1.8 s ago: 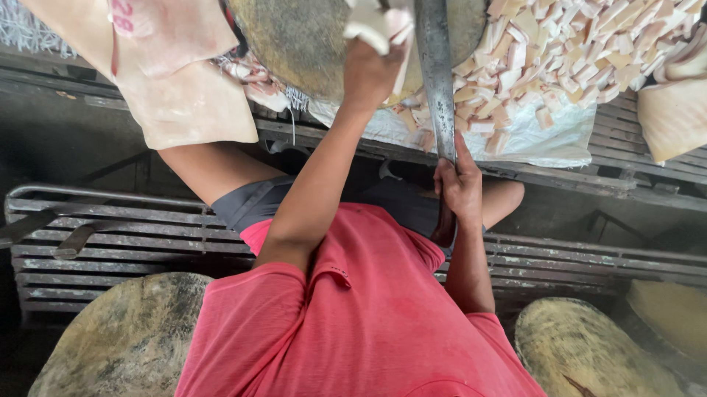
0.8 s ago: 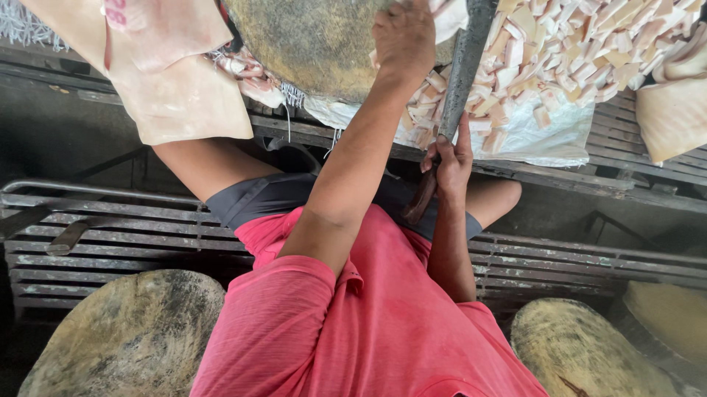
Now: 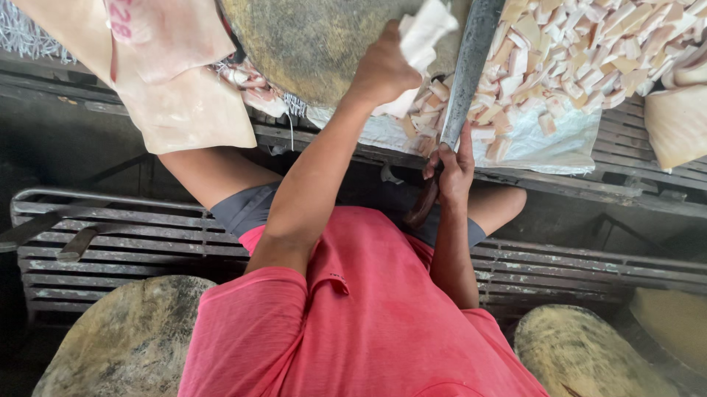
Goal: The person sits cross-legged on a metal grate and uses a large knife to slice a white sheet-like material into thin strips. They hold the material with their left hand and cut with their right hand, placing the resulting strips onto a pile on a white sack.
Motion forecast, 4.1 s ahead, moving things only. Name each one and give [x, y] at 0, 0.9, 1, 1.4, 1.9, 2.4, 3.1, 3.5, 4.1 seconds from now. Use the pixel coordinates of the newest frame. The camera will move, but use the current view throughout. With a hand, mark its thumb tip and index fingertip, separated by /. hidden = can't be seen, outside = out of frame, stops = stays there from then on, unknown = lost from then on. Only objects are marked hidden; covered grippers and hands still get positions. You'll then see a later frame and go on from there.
large knife with wooden handle: [466, 77] [465, 78] [467, 76] [433, 81] [325, 67] [278, 53] [577, 75] [591, 117] [402, 83]
large pork skin sheet with pink stamp: [171, 33] [171, 33] [171, 33] [171, 33] [192, 30] [75, 40] hidden hidden [354, 67]
left hand: [413, 80]/[397, 19] outside outside [206, 90]/[198, 81] [189, 54]/[164, 19] outside/[135, 16] unknown
right hand: [443, 147]/[466, 117] [440, 154]/[464, 124] [440, 156]/[467, 124] [417, 153]/[441, 115] [351, 146]/[358, 101] [310, 127]/[313, 80] [516, 146]/[571, 107] [531, 167]/[589, 133] [415, 173]/[427, 144]

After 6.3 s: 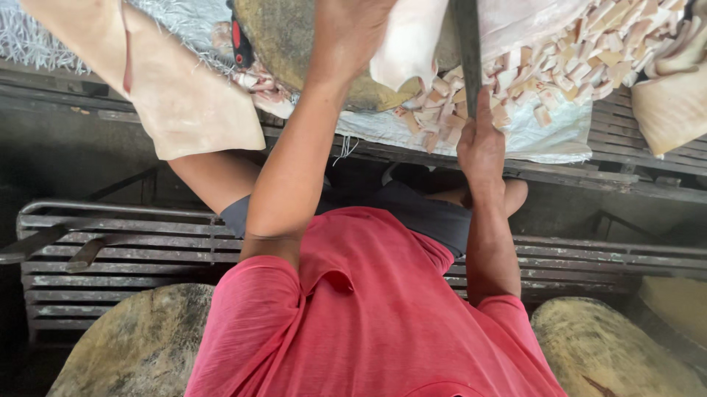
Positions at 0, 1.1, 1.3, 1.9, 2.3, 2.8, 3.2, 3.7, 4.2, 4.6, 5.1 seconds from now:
large knife with wooden handle: [471, 55] [422, 71] [414, 73] [573, 118] [385, 80] [433, 68] [385, 66] [579, 105] [404, 72] [374, 71] [377, 69]
large pork skin sheet with pink stamp: [492, 22] [469, 36] [479, 30] [519, 23] stops
rectangular pale pork skin piece: hidden hidden hidden [404, 65] [447, 47] stops
pork skin piece with red streak: hidden hidden hidden [335, 92] [316, 93] [348, 65] [354, 75] [356, 76] [358, 67] stops
left hand: outside [353, 63]/[336, 31] [349, 68]/[336, 30] [338, 110]/[324, 75] [316, 114]/[315, 73] [334, 55]/[329, 29] [342, 62]/[336, 44] [335, 62]/[327, 49] [350, 43]/[342, 26] [321, 50]/[315, 36] [320, 52]/[317, 41]
right hand: [472, 126]/[488, 90] [461, 165]/[493, 143] [435, 164]/[443, 130] [451, 162]/[471, 147] [416, 172]/[421, 140] [438, 151]/[453, 115] [411, 156]/[417, 119] [447, 157]/[481, 131] [420, 154]/[431, 122] [402, 156]/[407, 121] [409, 158]/[421, 121]

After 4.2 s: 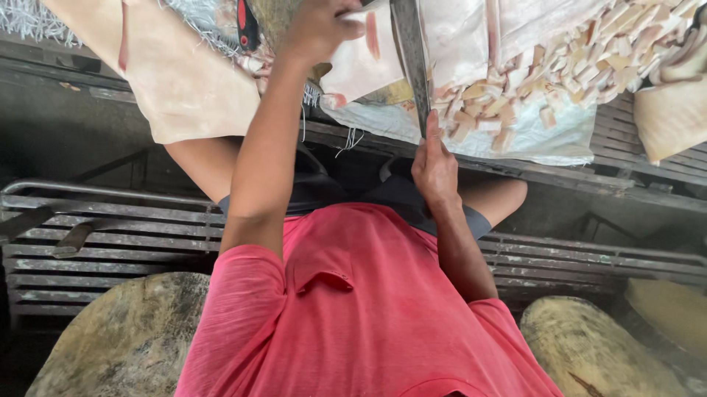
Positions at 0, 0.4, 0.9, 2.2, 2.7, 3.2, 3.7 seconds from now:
large knife with wooden handle: [413, 61] [383, 58] [387, 56] [454, 69] [440, 63] [444, 75] [458, 71]
pork skin piece with red streak: [367, 53] [361, 56] [363, 54] [397, 44] [397, 27] [418, 4] [384, 76]
left hand: [360, 27]/[352, 9] [330, 33]/[324, 18] [328, 36]/[326, 23] [391, 55]/[351, 15] [418, 31]/[356, 3] [437, 31]/outside [385, 88]/[385, 41]
right hand: [424, 146]/[438, 114] [407, 147]/[415, 111] [415, 150]/[430, 112] [453, 162]/[471, 128] [455, 161]/[468, 126] [448, 157]/[463, 124] [452, 161]/[471, 126]

